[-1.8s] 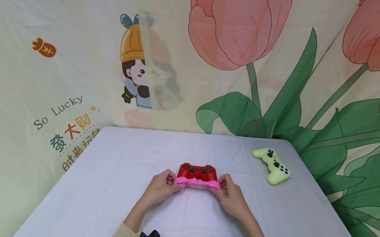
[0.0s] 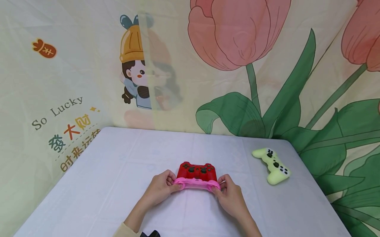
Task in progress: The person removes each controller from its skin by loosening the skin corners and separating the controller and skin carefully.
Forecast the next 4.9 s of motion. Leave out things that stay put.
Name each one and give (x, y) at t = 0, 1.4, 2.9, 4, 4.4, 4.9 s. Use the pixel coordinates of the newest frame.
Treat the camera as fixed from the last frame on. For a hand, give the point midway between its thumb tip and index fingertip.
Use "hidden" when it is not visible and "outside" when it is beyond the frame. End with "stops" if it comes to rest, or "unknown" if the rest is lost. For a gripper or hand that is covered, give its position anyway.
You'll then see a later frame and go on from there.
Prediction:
pink silicone controller skin: (197, 184) (196, 189) (196, 188) (197, 193) (196, 184) (197, 182)

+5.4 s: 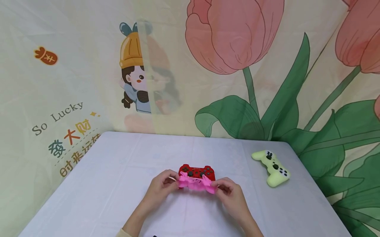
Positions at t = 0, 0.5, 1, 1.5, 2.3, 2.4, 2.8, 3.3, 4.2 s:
right hand: (211, 188) (215, 184) (211, 185) (206, 187) (209, 183) (209, 183) (209, 180) (208, 181) (211, 183)

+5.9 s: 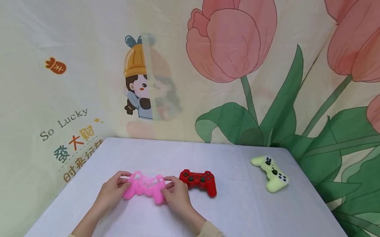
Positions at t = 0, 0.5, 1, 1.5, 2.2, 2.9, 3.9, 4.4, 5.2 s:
red game controller: (198, 180) (198, 180) (198, 180) (198, 180) (198, 180) (183, 166) (156, 160) stops
left hand: (129, 180) (127, 183) (140, 170) (176, 173) (187, 181) (172, 165) (148, 159) (147, 160) (165, 149)
right hand: (160, 185) (161, 186) (177, 185) (210, 179) (207, 182) (192, 169) (165, 162) (164, 162) (211, 155)

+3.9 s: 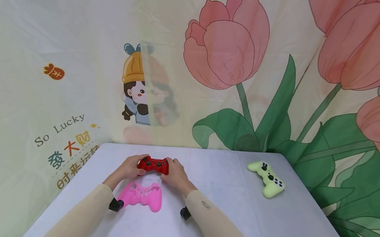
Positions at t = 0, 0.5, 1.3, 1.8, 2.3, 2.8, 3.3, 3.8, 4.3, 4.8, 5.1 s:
white controller in pale green skin: (268, 177) (268, 177) (268, 177) (268, 177) (268, 177) (268, 177) (267, 175) (266, 176) (261, 177) (249, 177) (237, 179)
left hand: (145, 165) (143, 166) (162, 154) (194, 160) (222, 166) (235, 166) (244, 169) (246, 170) (245, 170) (235, 169) (225, 172)
right hand: (162, 168) (161, 167) (208, 160) (246, 172) (273, 184) (279, 186) (275, 184) (274, 184) (269, 184) (257, 183) (246, 184)

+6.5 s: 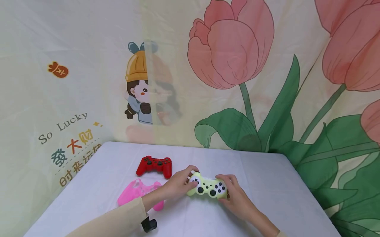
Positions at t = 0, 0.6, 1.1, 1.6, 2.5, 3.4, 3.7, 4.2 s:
white controller in pale green skin: (208, 187) (208, 191) (208, 193) (207, 196) (207, 198) stops
left hand: (197, 180) (197, 182) (199, 187) (198, 194) (196, 198) stops
right hand: (216, 190) (215, 186) (214, 191) (214, 195) (213, 198) (215, 201) (215, 201) (218, 193)

